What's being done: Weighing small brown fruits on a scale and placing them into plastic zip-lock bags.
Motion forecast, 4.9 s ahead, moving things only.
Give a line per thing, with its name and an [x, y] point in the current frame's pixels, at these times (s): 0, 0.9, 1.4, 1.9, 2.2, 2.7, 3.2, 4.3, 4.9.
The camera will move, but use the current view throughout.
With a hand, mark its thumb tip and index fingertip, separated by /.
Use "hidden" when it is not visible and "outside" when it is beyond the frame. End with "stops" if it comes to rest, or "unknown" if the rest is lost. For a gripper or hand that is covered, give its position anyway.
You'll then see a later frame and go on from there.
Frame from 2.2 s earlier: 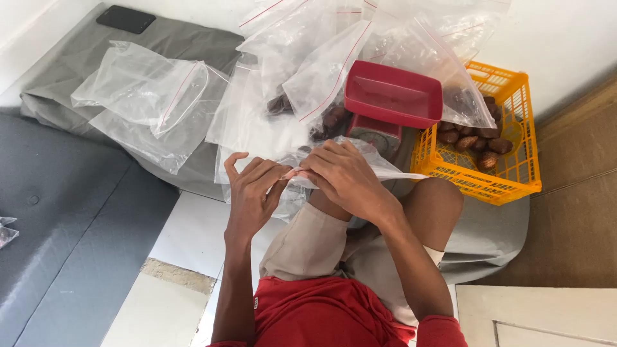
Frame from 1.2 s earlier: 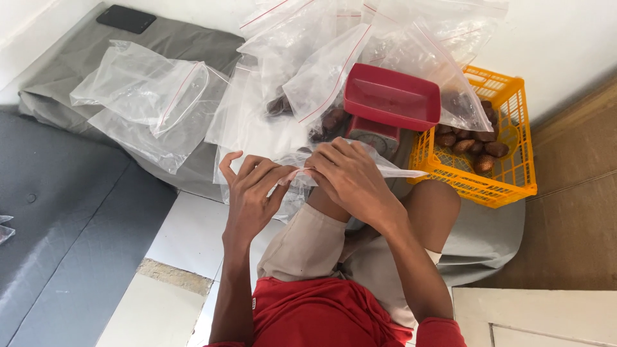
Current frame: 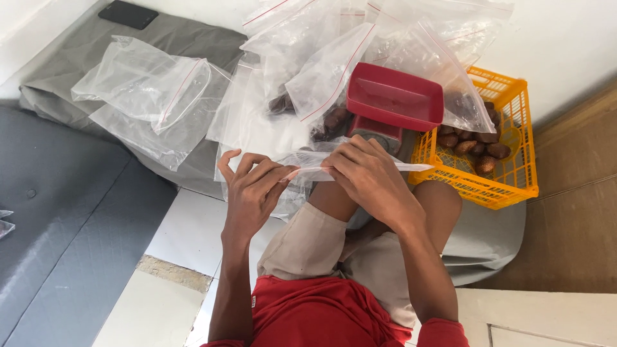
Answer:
left hand: [292, 172]/[296, 169] [294, 176]/[301, 172] [288, 177]/[297, 171] [300, 184]/[306, 182] [298, 186]/[302, 186] [296, 186]/[302, 187] [300, 187]/[305, 186] [295, 185]/[301, 186] [291, 183]/[296, 184]
right hand: [327, 171]/[326, 169] [316, 177]/[316, 178] [324, 177]/[323, 179] [328, 181]/[325, 184] [325, 184]/[322, 186] [329, 181]/[327, 181] [318, 183]/[316, 182] [324, 176]/[326, 174] [330, 169]/[333, 161]

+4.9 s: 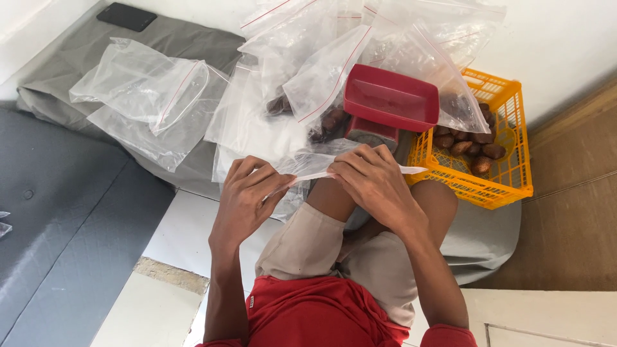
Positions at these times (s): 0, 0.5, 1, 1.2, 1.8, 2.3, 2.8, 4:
clear zip-lock bag of brown fruits: [316, 165] [316, 162] [318, 162] [319, 162] [322, 161] [327, 161] [329, 156] [333, 156]
left hand: [289, 182]/[294, 183] [284, 180]/[290, 179] [300, 176]/[303, 161] [302, 178]/[302, 179] [301, 175]/[314, 163] [304, 177]/[310, 179] [311, 178]/[325, 169] [308, 170]/[317, 165]
right hand: [327, 168]/[331, 161] [328, 169]/[333, 166] [345, 154]/[344, 162] [347, 156]/[349, 163] [334, 167]/[333, 171] [353, 171]/[346, 169] [344, 162]/[341, 166] [356, 161]/[354, 157]

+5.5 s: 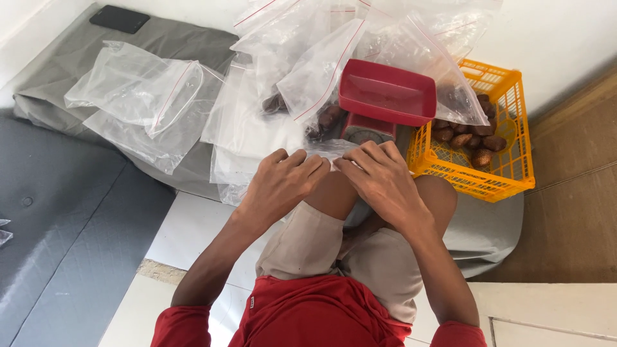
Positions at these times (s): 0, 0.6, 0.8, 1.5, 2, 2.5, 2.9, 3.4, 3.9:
left hand: [308, 169]/[311, 174] [302, 174]/[306, 178] [300, 175]/[304, 178] [297, 178]/[302, 181] [294, 178]/[302, 180] [294, 177]/[301, 179] [293, 176]/[300, 178] [296, 172]/[304, 173] [295, 167]/[304, 170]
right hand: [342, 163]/[342, 166] [348, 167]/[348, 168] [354, 167]/[354, 168] [368, 168]/[375, 176] [380, 176]/[380, 176] [388, 176]/[388, 178] [392, 176]/[391, 177] [392, 168]/[395, 172] [391, 173]/[392, 174]

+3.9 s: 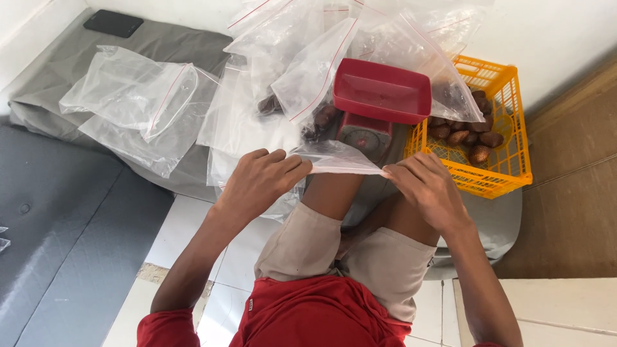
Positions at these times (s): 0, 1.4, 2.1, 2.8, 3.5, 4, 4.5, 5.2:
clear zip-lock bag of brown fruits: [326, 158] [319, 156] [314, 158] [300, 174] [300, 175] [297, 177] [301, 174] [302, 171]
left hand: [289, 169]/[298, 172] [276, 161]/[297, 159] [287, 168]/[315, 149] [366, 168]/[366, 172] [360, 171]/[364, 175] [358, 172]/[361, 175] [341, 172]/[347, 176] [339, 173]/[346, 179]
right hand: [385, 173]/[387, 174] [391, 169]/[389, 169] [383, 168]/[387, 168] [382, 174]/[385, 173] [382, 180]/[385, 183] [383, 180]/[383, 183] [378, 176]/[377, 173] [371, 179]/[372, 182]

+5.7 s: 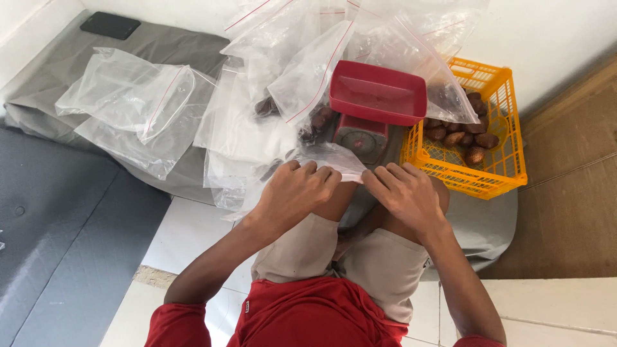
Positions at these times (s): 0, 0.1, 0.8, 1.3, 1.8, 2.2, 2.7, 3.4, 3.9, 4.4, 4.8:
left hand: [313, 183]/[323, 179] [315, 183]/[324, 179] [306, 188]/[322, 175] [306, 190]/[319, 183] [288, 191]/[302, 187] [295, 196]/[309, 188] [287, 192]/[299, 188] [271, 187]/[278, 190] [277, 186]/[274, 185] [271, 176]/[265, 188] [279, 180]/[271, 191]
right hand: [367, 178]/[369, 180] [358, 179]/[366, 176] [351, 177]/[349, 178] [349, 182]/[343, 181] [343, 182]/[346, 179] [338, 189]/[336, 186] [328, 184]/[328, 181] [329, 181]/[334, 181] [322, 179]/[321, 178] [304, 182]/[313, 168] [296, 182]/[292, 176]

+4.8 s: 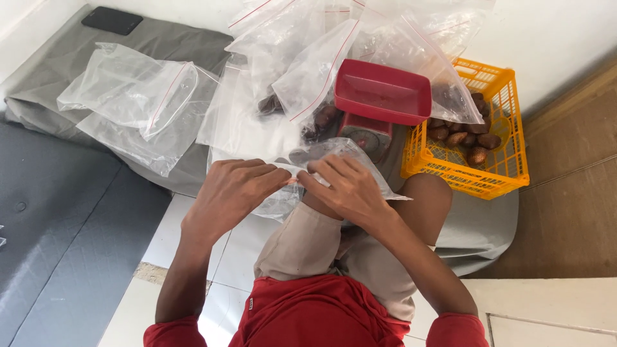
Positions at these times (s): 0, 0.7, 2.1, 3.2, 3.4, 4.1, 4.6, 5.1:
clear zip-lock bag of brown fruits: [308, 164] [299, 157] [213, 81] [225, 35] [250, 32] [319, 31] [325, 43] [325, 43]
clear zip-lock bag of brown fruits: [312, 79] [312, 79] [312, 79] [331, 80] [346, 74] [347, 79] [352, 67] [350, 63]
left hand: [287, 178]/[279, 189] [253, 135]/[252, 136] [138, 45]/[170, 51] outside outside outside [313, 54]/[307, 24] [324, 133]/[304, 120]
right hand: [303, 180]/[299, 174] [357, 164]/[352, 155] [225, 3]/outside [362, 26]/outside [382, 16]/[386, 4] [380, 19]/[385, 13] [385, 18]/outside [425, 52]/[431, 43]

